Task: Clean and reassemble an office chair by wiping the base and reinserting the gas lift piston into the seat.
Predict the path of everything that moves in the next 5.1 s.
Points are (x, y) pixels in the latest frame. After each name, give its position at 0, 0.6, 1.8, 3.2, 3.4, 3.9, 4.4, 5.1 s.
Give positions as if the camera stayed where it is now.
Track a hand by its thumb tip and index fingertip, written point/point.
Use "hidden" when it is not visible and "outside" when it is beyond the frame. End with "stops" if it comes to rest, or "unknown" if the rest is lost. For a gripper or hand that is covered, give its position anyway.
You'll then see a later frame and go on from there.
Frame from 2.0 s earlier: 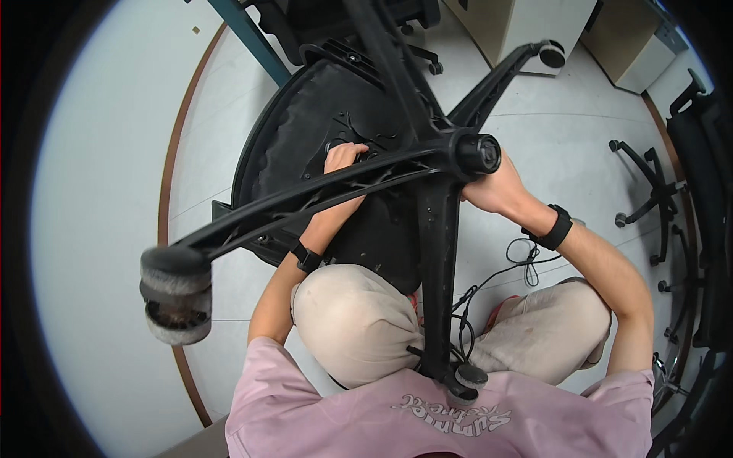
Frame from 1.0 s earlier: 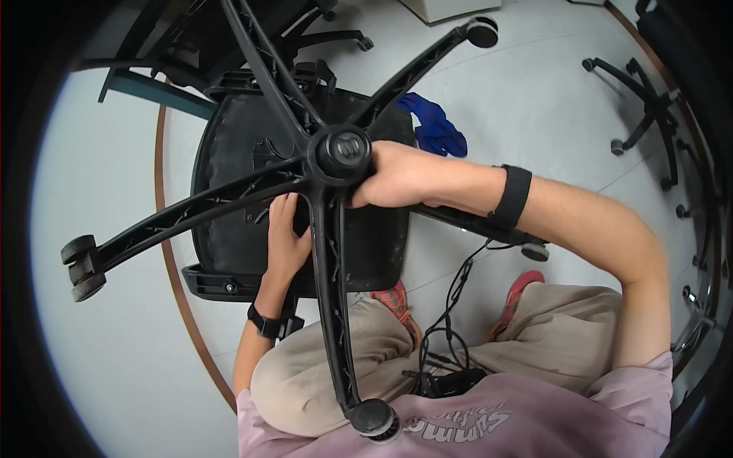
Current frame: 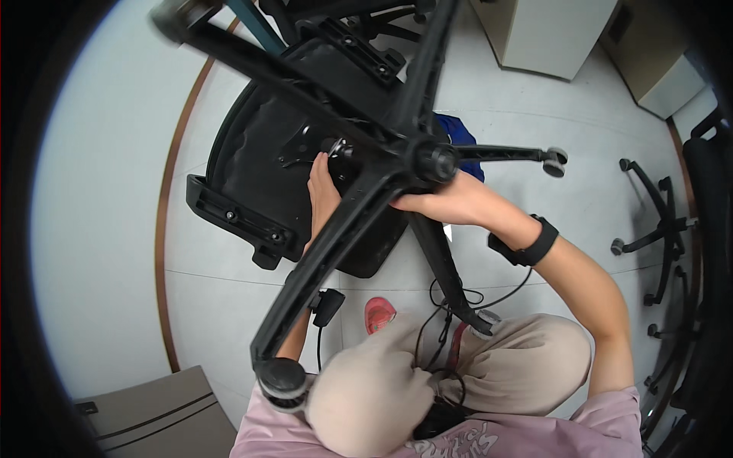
black office chair with five-leg wheeled base: (332, 151) (332, 149) (328, 155) (325, 144) (324, 145) (327, 143) (341, 132) (338, 135)
left hand: (364, 188)/(322, 153) (356, 187)/(336, 149) (336, 188)/(315, 154) (360, 176)/(324, 144) (360, 182)/(318, 153) (350, 175)/(318, 152) (345, 171)/(324, 151) (343, 174)/(321, 155)
right hand: (394, 203)/(391, 180) (431, 235)/(448, 232) (396, 81)/(398, 84) (402, 47)/(406, 73) (396, 55)/(396, 72) (402, 62)/(407, 75) (494, 198)/(412, 177) (443, 180)/(434, 177)

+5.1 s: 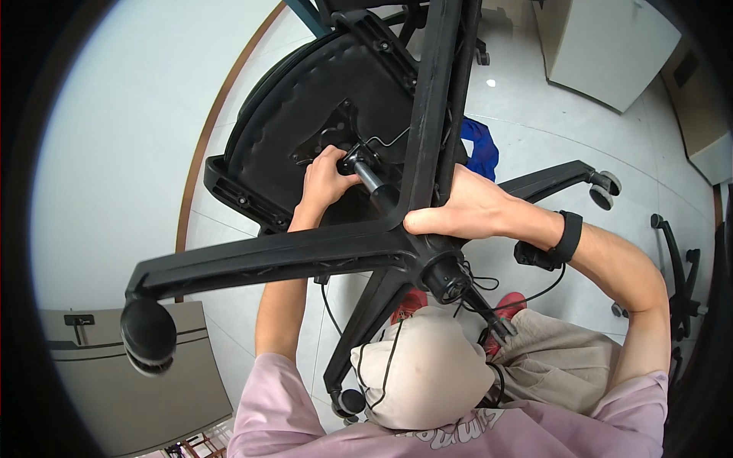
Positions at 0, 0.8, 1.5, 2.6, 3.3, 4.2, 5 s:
black office chair with five-leg wheeled base: (349, 149) (355, 153) (356, 149) (359, 158) (346, 151) (358, 162) (348, 164)
left hand: (359, 178)/(344, 157) (363, 178)/(348, 159) (361, 177)/(346, 152) (339, 312)/(343, 315) (323, 379)/(305, 332) (332, 390)/(328, 354) (343, 376)/(321, 361)
right hand: (411, 222)/(418, 210) (420, 228)/(431, 216) (426, 226)/(433, 215) (491, 256)/(503, 252) (498, 328)/(499, 289) (436, 256)/(468, 218) (442, 259)/(444, 222)

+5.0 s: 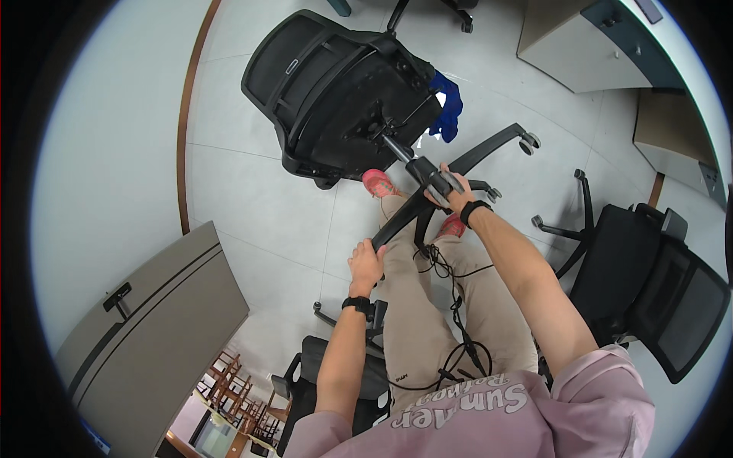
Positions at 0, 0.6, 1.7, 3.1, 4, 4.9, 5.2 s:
black office chair with five-leg wheeled base: (369, 120) (384, 123) (377, 122) (366, 130) (370, 124) (384, 121) (374, 123)
left hand: (386, 250)/(370, 244) (388, 259)/(375, 253) (396, 258)/(387, 244) (277, 182)/(281, 183) (264, 92)/(270, 94) (235, 72)/(255, 75) (228, 80)/(243, 77)
right hand: (432, 194)/(433, 173) (440, 213)/(442, 194) (449, 214)/(460, 178) (325, 371)/(335, 369) (287, 163)/(324, 163) (345, 192)/(376, 193) (355, 196)/(383, 194)

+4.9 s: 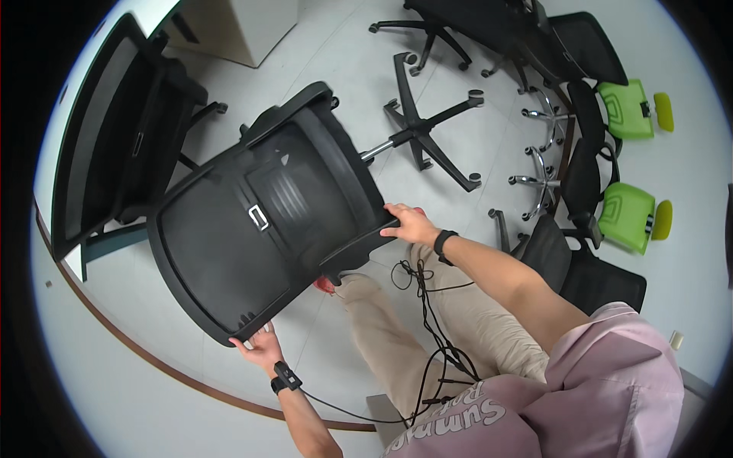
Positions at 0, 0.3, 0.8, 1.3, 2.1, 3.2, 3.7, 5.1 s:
black office chair with five-leg wheeled base: (315, 189) (316, 197) (345, 185) (409, 143) (457, 150) (482, 179) (483, 183) (436, 207)
left hand: (228, 337)/(237, 317) (237, 342)/(236, 327) (304, 354)/(257, 334) (586, 300)/(541, 300) (627, 237)/(616, 238) (578, 254)/(560, 249) (543, 293)/(533, 266) (528, 310)/(517, 299)
right hand: (382, 234)/(386, 206) (388, 223)/(389, 197) (426, 157)/(437, 154) (477, 124)/(483, 121) (480, 186)/(466, 198) (579, 210)/(574, 190) (572, 218)/(576, 203) (548, 228)/(551, 202)

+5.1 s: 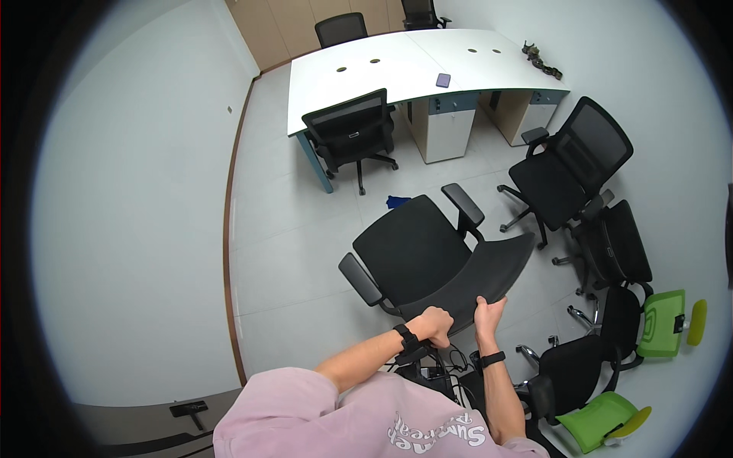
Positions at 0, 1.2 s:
black office chair with five-leg wheeled base: (435, 261) (305, 247)
left hand: (431, 343)/(432, 335) (265, 316)/(269, 308)
right hand: (480, 298)/(495, 290) (289, 286)/(328, 277)

